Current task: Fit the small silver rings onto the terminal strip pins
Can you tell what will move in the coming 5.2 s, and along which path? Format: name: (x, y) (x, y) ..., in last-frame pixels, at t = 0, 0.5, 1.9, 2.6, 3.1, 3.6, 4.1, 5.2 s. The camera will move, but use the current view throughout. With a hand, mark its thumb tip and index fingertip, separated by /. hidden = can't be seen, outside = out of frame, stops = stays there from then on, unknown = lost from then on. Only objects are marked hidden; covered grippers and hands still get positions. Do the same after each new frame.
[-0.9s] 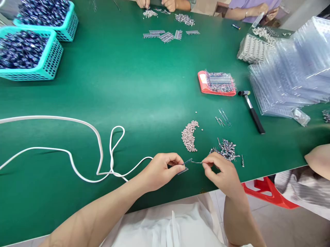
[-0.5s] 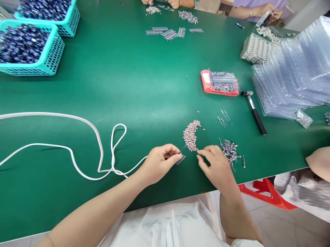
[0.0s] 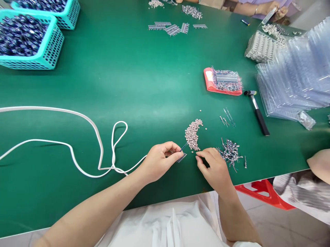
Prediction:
dark terminal strip with pins: (182, 158) (182, 157) (191, 168) (191, 169) (188, 161) (187, 161) (186, 161) (184, 172)
left hand: (183, 154)/(180, 157) (183, 153)/(180, 156) (190, 168)/(190, 169) (190, 167)/(187, 168) (188, 157)/(185, 159) (187, 158)/(185, 159) (187, 158)/(185, 159) (188, 165)/(185, 169)
right hand: (200, 157)/(196, 155) (199, 155)/(194, 152) (199, 158)/(198, 156) (198, 157)/(196, 156) (195, 160)/(193, 160) (193, 161)/(192, 160) (193, 161)/(192, 160) (191, 169)/(189, 166)

